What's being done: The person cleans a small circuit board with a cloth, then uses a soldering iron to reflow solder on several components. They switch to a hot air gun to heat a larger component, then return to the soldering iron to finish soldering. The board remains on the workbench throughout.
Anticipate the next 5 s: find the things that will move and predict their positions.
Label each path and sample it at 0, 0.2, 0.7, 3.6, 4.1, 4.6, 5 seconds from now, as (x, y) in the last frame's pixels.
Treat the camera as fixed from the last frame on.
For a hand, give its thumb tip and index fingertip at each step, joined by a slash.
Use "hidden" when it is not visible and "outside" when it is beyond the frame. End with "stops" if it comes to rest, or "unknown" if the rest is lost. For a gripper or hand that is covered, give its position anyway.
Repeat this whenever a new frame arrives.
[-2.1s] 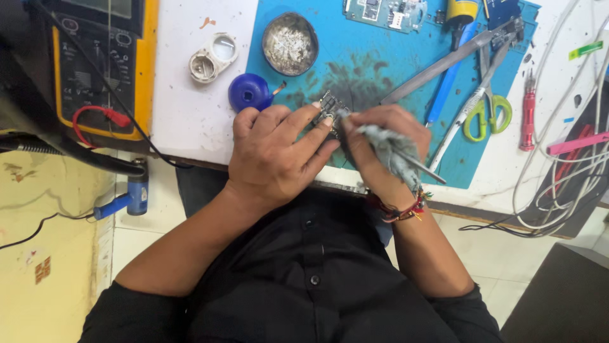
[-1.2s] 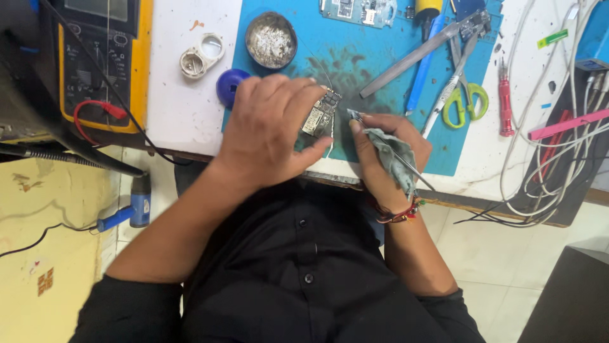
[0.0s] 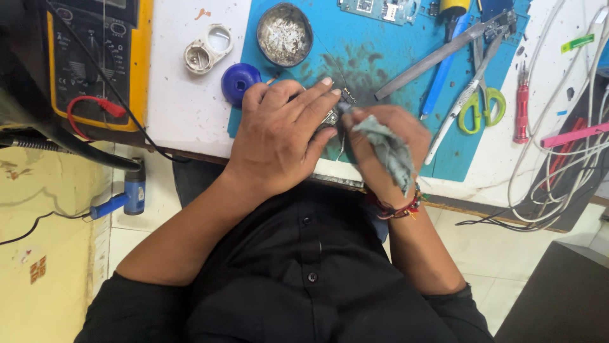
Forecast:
metal tweezers: hidden hidden hidden hidden hidden (419, 177) (407, 172)
left hand: (332, 133)/(335, 93) (330, 134)/(336, 92) (329, 136)/(335, 94) (332, 138)/(328, 108) (331, 139)/(329, 108) (329, 134)/(329, 99) (330, 134)/(330, 98)

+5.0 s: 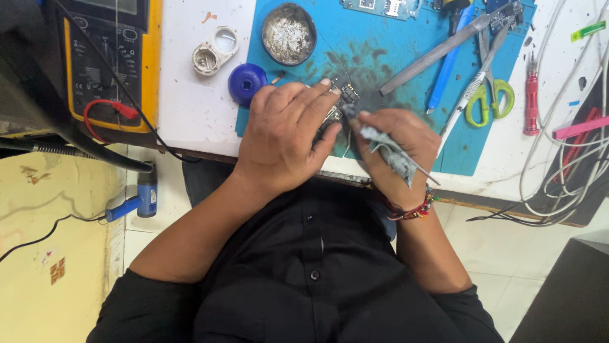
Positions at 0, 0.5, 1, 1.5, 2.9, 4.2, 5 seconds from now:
grey cleaning cloth: (390, 152) (390, 145) (391, 142) (390, 143) (360, 20) (393, 151) (395, 148)
left hand: (336, 128)/(335, 91) (337, 127)/(336, 91) (337, 128)/(336, 92) (337, 129)/(336, 93) (331, 133)/(330, 97) (326, 132)/(330, 107) (326, 130)/(332, 105)
right hand: (358, 129)/(365, 114) (358, 122)/(367, 113) (354, 120)/(364, 110) (353, 120)/(362, 110) (365, 9)/outside (360, 128)/(371, 125) (361, 128)/(371, 126)

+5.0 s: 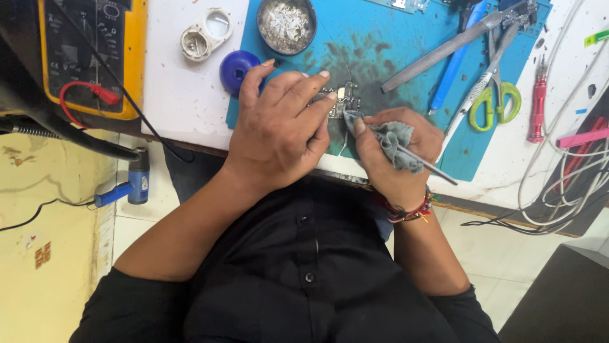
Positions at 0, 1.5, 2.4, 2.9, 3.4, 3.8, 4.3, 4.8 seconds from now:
grey cleaning cloth: (395, 145) (389, 142) (390, 143) (385, 139) (397, 151) (371, 163) stops
metal tweezers: (422, 162) (414, 159) (420, 163) (402, 151) (415, 161) (389, 168) (389, 168) (384, 163)
left hand: (323, 123)/(331, 97) (323, 120)/(332, 97) (324, 118)/(330, 95) (324, 126)/(315, 117) (336, 136)/(337, 81) (331, 133)/(338, 73) stops
right hand: (360, 122)/(371, 121) (353, 124)/(363, 121) (359, 122)/(369, 119) (363, 111)/(374, 105) (363, 123)/(374, 114) (341, 138)/(347, 126) (342, 136)/(348, 126) (342, 131)/(350, 122)

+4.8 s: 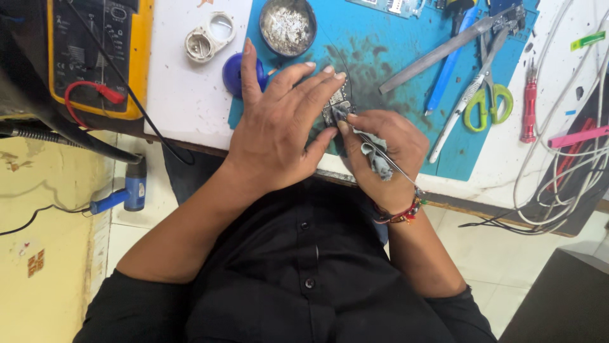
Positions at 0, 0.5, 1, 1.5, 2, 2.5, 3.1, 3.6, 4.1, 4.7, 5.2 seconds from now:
grey cleaning cloth: (375, 154) (378, 151) (377, 153) (378, 151) (375, 155) (380, 148) (382, 149) (374, 156) (376, 148) (375, 147) (388, 148)
metal tweezers: (386, 158) (395, 160) (395, 163) (399, 162) (394, 164) (398, 158) (399, 159) (390, 160) (394, 156) (393, 157) (411, 162)
right hand: (345, 127)/(353, 118) (347, 125)/(356, 120) (347, 125)/(357, 120) (346, 127)/(355, 122) (348, 124)/(357, 119) (347, 126)/(357, 121) (350, 124)/(360, 121) (346, 121)/(356, 116) (345, 122)/(356, 117) (347, 121)/(357, 114) (359, 123)/(368, 122)

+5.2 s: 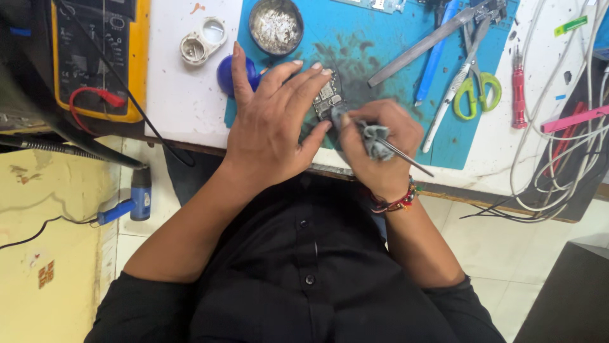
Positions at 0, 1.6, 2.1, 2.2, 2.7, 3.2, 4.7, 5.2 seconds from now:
grey cleaning cloth: (375, 141) (452, 53) stops
metal tweezers: (399, 153) (476, 12) stops
grey soldering iron: hidden hidden (425, 114) (416, 110) (444, 119) (382, 165) (381, 171) (380, 165)
left hand: (326, 127)/(323, 74) outside (375, 312)/(405, 267) (349, 341)/(381, 304) (313, 118)/(306, 90) (321, 122)/(303, 63) (321, 121)/(309, 67) (321, 121)/(309, 68)
right hand: (346, 120)/(355, 118) (379, 156)/(414, 140) (399, 79)/(411, 69) (394, 85)/(399, 76) (407, 89)/(402, 81) (360, 140)/(371, 132) (351, 144)/(360, 138) (354, 141)/(363, 137)

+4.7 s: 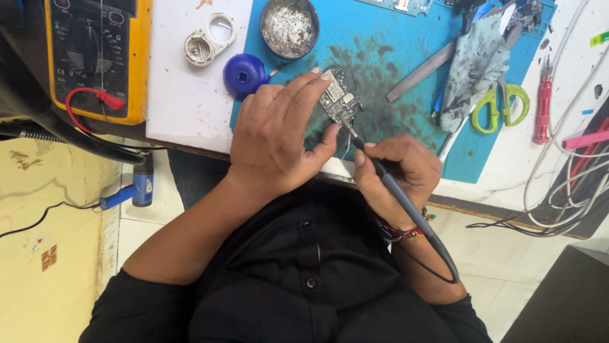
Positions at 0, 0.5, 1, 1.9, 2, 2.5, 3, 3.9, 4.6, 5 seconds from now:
grey soldering iron: (390, 183) (389, 177) (390, 184) (390, 178) (391, 178) (390, 178) (388, 182) (390, 183) (400, 173) (397, 177)
right hand: (361, 153)/(372, 148) (364, 150)/(374, 147) (362, 152)/(372, 149) (365, 149)/(374, 147) (365, 150)/(375, 148) (364, 150)/(373, 148) (359, 148)/(370, 145) (359, 152)/(367, 147) (372, 147)/(381, 136) (361, 141)/(373, 139)

